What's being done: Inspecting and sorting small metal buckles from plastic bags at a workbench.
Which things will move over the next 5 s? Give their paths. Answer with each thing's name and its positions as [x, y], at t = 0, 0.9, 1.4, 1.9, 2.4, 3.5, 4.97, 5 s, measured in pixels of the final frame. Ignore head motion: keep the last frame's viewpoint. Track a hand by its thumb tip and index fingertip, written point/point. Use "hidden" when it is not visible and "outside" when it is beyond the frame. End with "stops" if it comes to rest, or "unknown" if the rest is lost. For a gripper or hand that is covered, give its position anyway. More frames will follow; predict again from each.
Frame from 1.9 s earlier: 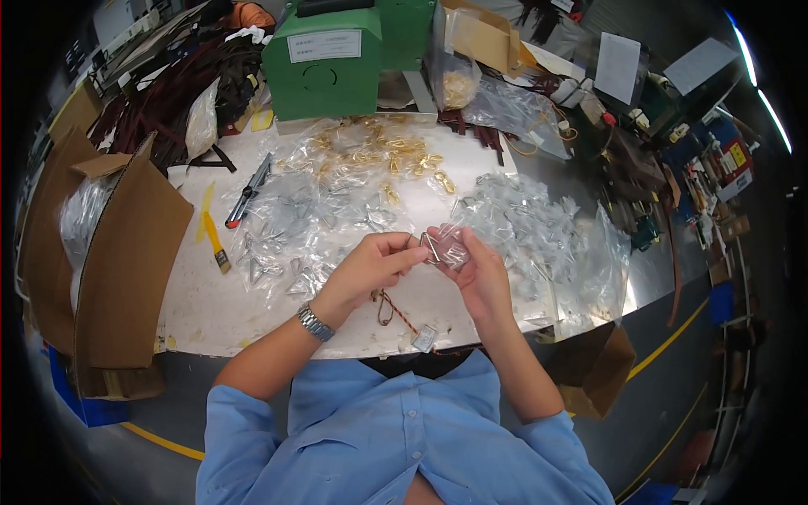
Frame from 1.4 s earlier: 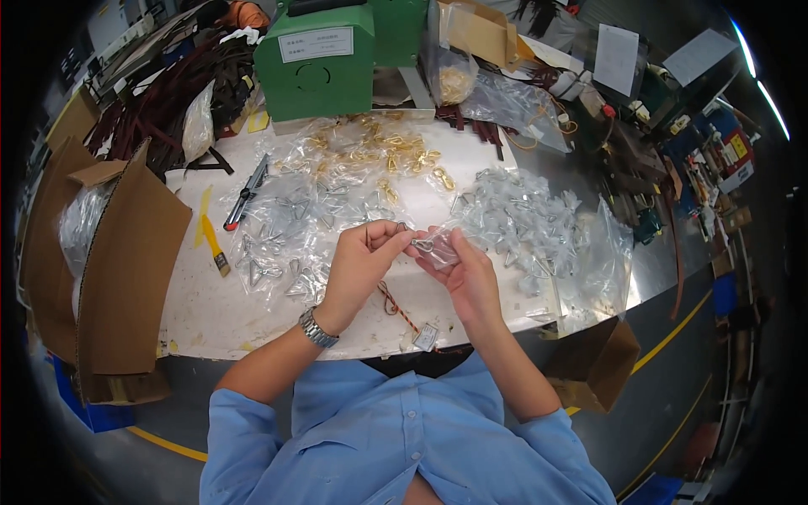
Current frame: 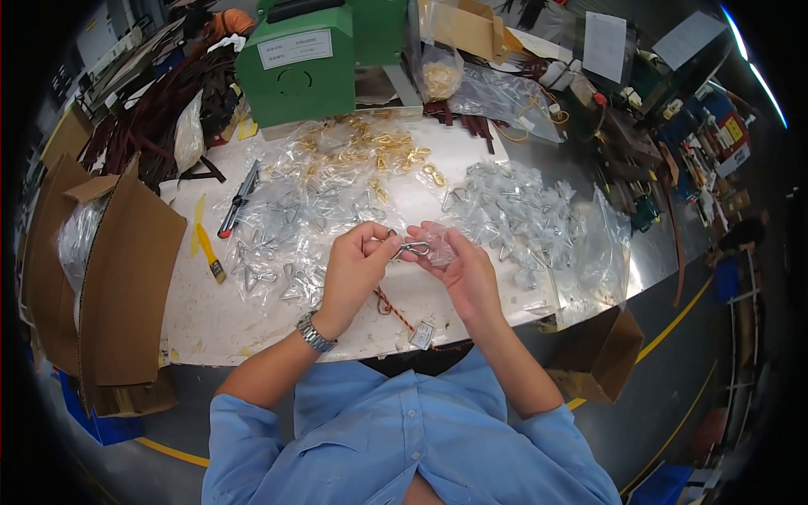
silver snap buckle with small clear bag: [418, 247] [417, 245] [417, 245] [415, 245] [418, 249] [414, 253] [422, 283] [425, 281]
left hand: [398, 240]/[399, 246] [397, 238]/[395, 247] [396, 233]/[394, 243] [394, 237]/[391, 245] [398, 239]/[395, 248] [405, 247]/[406, 261] [394, 265]/[407, 262] [386, 258]/[400, 254]
right hand: [456, 228]/[426, 226] [446, 235]/[429, 221] [448, 237]/[429, 228] [444, 242]/[421, 227] [448, 233]/[414, 233] [438, 236]/[408, 231] [435, 280]/[429, 301] [437, 279]/[434, 301]

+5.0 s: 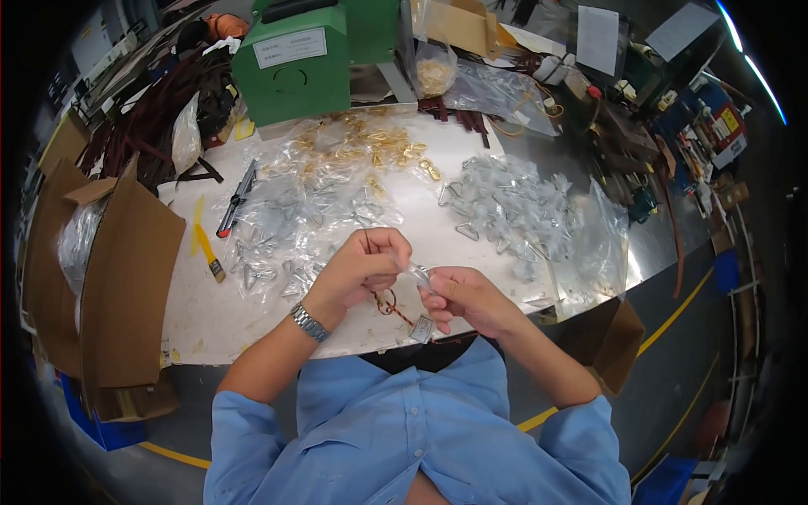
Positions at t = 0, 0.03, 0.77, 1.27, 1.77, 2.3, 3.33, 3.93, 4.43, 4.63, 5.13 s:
silver snap buckle with small clear bag: hidden hidden [369, 214] [369, 214] [361, 216] [393, 226] [402, 252] [416, 233] [425, 232] [405, 227] [408, 238]
twisted reddish cord with tag: [399, 313] [398, 312] [396, 316] [382, 298] [368, 292] [382, 295] [391, 305] stops
left hand: [393, 259]/[406, 256] [385, 252]/[399, 248] [419, 276]/[439, 268] [356, 196]/[370, 192] [329, 179]/[342, 176] [382, 228]/[388, 215] [396, 228]/[393, 229] [417, 248]/[421, 255] [411, 247]/[412, 251] [405, 239]/[411, 239] [395, 233]/[395, 238]
right hand: [435, 273]/[429, 295] [436, 272]/[433, 294] [429, 276]/[425, 289] [487, 196]/[491, 173] [376, 229]/[379, 217] [400, 239]/[403, 227] [404, 255]/[394, 264] [447, 215]/[420, 212] [458, 216]/[435, 211] [461, 217]/[436, 214] [440, 223]/[415, 218]

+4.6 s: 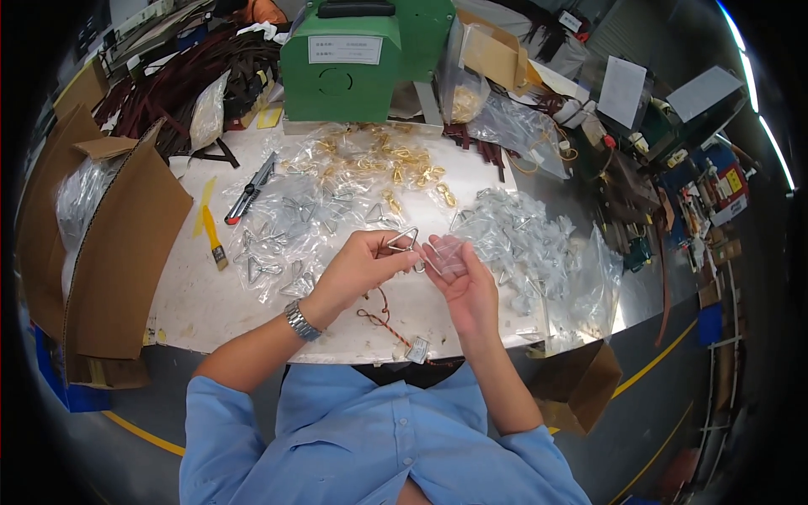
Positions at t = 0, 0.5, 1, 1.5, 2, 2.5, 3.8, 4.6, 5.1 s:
silver snap buckle with small clear bag: [419, 247] [420, 258] [430, 257] [411, 281] [428, 266] [417, 277] [417, 263] [428, 277] [421, 291]
left hand: [416, 259]/[420, 259] [406, 252]/[404, 256] [403, 256]/[403, 265] [412, 271]/[409, 272] [391, 247]/[401, 230] [409, 280]/[427, 282] [411, 274]/[426, 267] [398, 252]/[418, 252] [400, 269]/[425, 271]
right hand: [470, 245]/[446, 238] [450, 248]/[425, 239] [440, 252]/[434, 235] [413, 287]/[402, 272] [428, 279]/[420, 279] [421, 293]/[424, 297] [421, 278]/[430, 276] [433, 277]/[423, 276] [437, 298]/[424, 309]

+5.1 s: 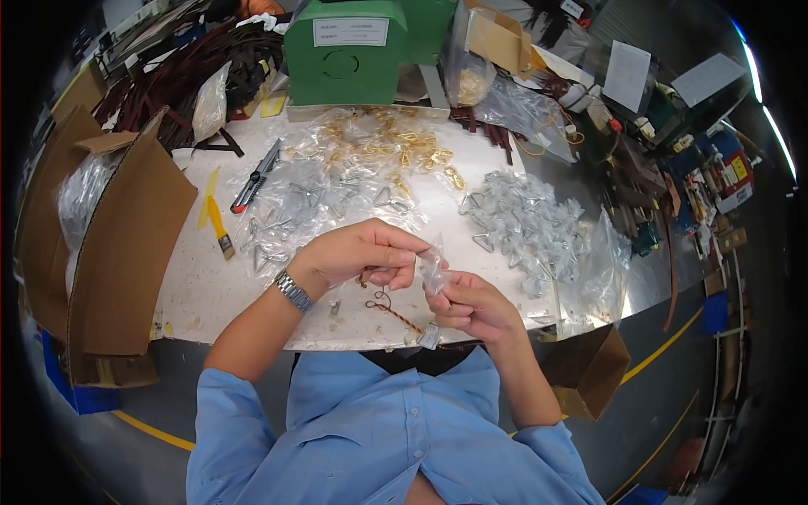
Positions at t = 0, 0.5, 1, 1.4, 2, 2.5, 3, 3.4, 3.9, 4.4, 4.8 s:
silver snap buckle with small clear bag: [433, 273] [431, 287] [433, 283] [525, 217] [512, 208] hidden hidden hidden hidden hidden hidden
silver snap buckle with small clear bag: [388, 199] [388, 199] [388, 199] [388, 199] [388, 199] [388, 199] [400, 207] [415, 227] [416, 252] [443, 226] [431, 237]
twisted reddish cord with tag: [398, 316] [402, 318] [400, 321] [390, 292] [395, 298] [388, 286] [393, 286] [392, 294] [387, 298] [395, 314] [421, 323]
left hand: [411, 251]/[436, 253] [420, 286]/[445, 277] [422, 279]/[441, 271] [381, 193]/[395, 198] [385, 198]/[398, 205] [358, 159]/[374, 164] [378, 174]/[386, 177] [403, 213]/[404, 203] [405, 232]/[405, 234] [425, 233]/[422, 239] [423, 242]/[425, 252]
right hand: [449, 280]/[435, 292] [446, 287]/[431, 290] [440, 283]/[428, 293] [529, 212]/[520, 215] [527, 214]/[508, 201] [407, 249]/[406, 231] [418, 217]/[424, 208] [420, 226]/[414, 230] [423, 229]/[401, 245] [455, 205]/[433, 201] [448, 222]/[423, 222]

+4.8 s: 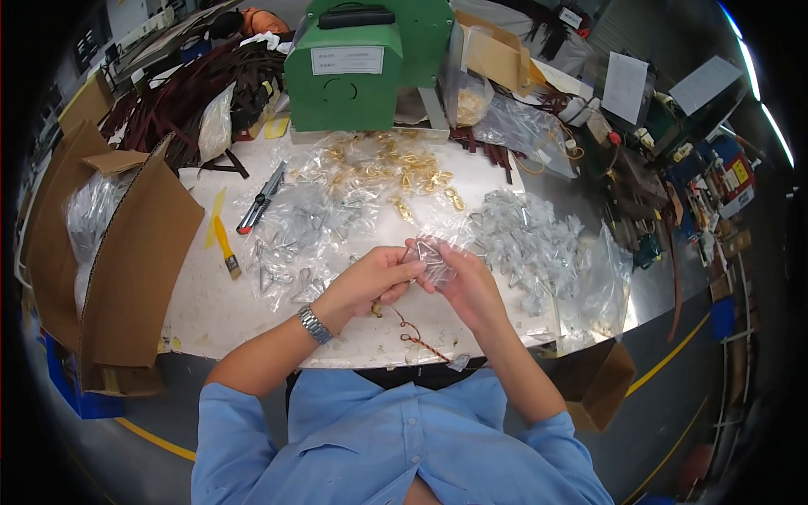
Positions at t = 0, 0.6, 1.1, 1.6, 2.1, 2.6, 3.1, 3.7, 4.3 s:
silver snap buckle with small clear bag: [429, 259] [430, 259] [429, 257] [439, 265] [422, 290] [433, 280] [427, 293] [499, 239] hidden
twisted reddish cord with tag: [420, 342] [419, 337] [420, 335] [416, 335] [424, 341] [417, 328] [428, 347] [420, 331] [392, 305]
left hand: [422, 264]/[424, 273] [418, 254]/[422, 261] [411, 254]/[411, 263] [409, 258]/[412, 268] [424, 277]/[419, 279] [405, 247]/[410, 240] [421, 292]/[435, 293] [400, 242]/[418, 233] [329, 182]/[342, 178]
right hand: [447, 244]/[422, 243] [469, 240]/[441, 237] [453, 252]/[436, 236] [454, 260]/[445, 238] [430, 288]/[411, 282] [438, 293]/[427, 300] [430, 296]/[425, 310] [495, 247]/[495, 243] [357, 241]/[362, 231]

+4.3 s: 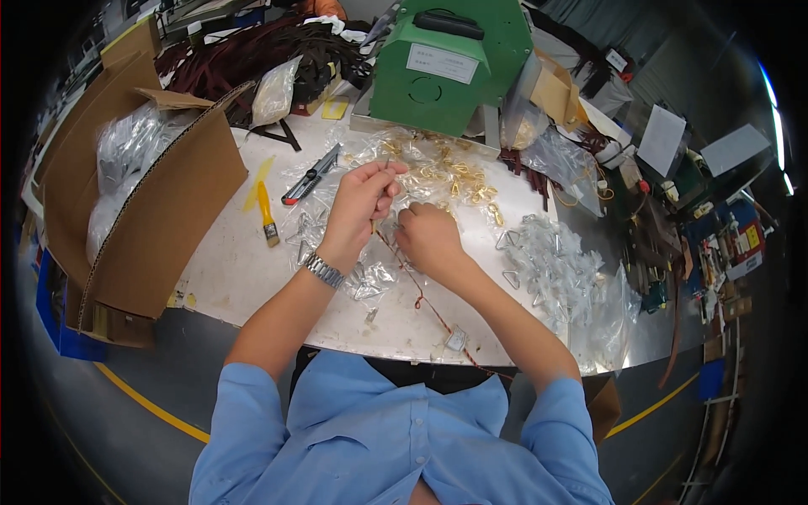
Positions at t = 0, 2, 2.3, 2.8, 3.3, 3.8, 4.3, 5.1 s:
silver snap buckle with small clear bag: [399, 235] [474, 283] [472, 268] [472, 270] [472, 271] [471, 271] [469, 274] [459, 300]
twisted reddish cord with tag: [427, 302] [431, 343] [438, 341] [447, 339] [448, 341] [447, 341] [451, 341] [460, 352]
left hand: [391, 172]/[404, 171] [462, 302]/[459, 305] [462, 272]/[465, 280] [461, 261]/[469, 264] [460, 261]/[461, 266] [457, 260]/[455, 265] [460, 267]/[455, 272] [466, 289]/[465, 293]
right hand: [399, 235]/[406, 227] [501, 267]/[477, 261] [513, 265]/[486, 258] [515, 264]/[491, 254] [508, 267]/[482, 256] [505, 272]/[481, 257] [482, 276]/[470, 259] [465, 302]/[439, 286]

